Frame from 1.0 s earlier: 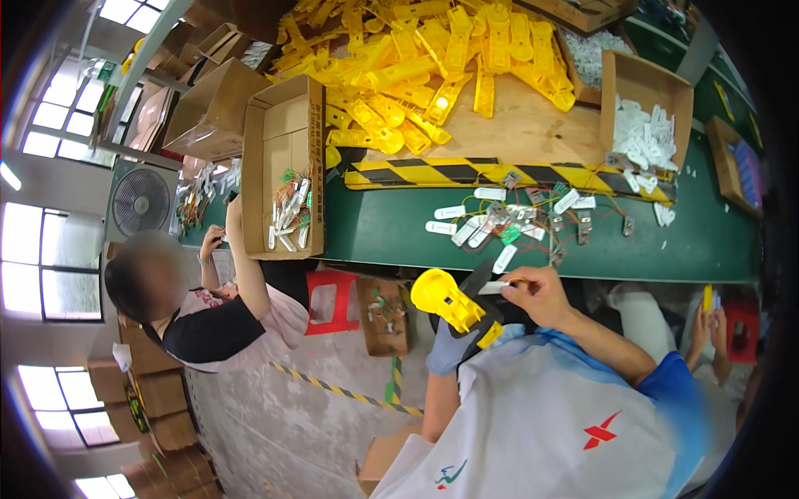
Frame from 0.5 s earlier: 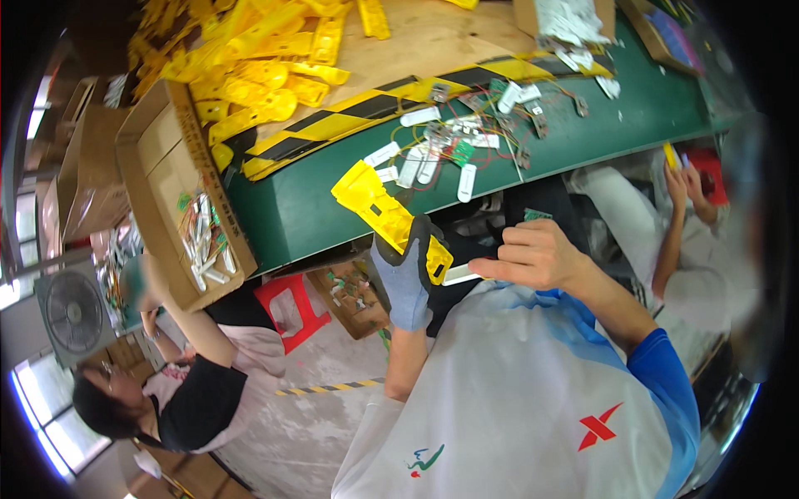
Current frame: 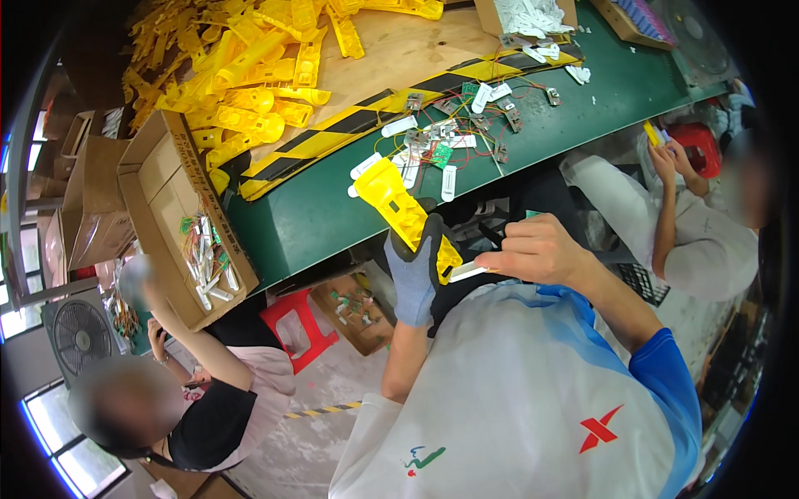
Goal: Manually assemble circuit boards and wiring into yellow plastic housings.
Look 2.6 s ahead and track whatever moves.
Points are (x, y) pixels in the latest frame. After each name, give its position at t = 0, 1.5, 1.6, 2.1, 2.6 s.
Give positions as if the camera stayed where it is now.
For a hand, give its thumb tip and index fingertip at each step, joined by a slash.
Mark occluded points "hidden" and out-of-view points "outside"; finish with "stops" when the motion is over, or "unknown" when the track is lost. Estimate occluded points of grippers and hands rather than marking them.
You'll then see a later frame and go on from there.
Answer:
yellow plastic housing: (406, 218) (486, 209) (468, 205) (433, 202) (509, 196)
wired circuit board with white strip: (471, 269) (565, 213) (575, 209) (580, 212) hidden
left hand: (437, 230)/(425, 215) (516, 206)/(488, 183) (496, 202)/(462, 178) (461, 203)/(412, 176) (529, 214)/(510, 185)
right hand: (496, 265)/(489, 259) (558, 220)/(557, 215) (569, 213)/(568, 208) (585, 226)/(581, 202) (544, 186)/(546, 210)

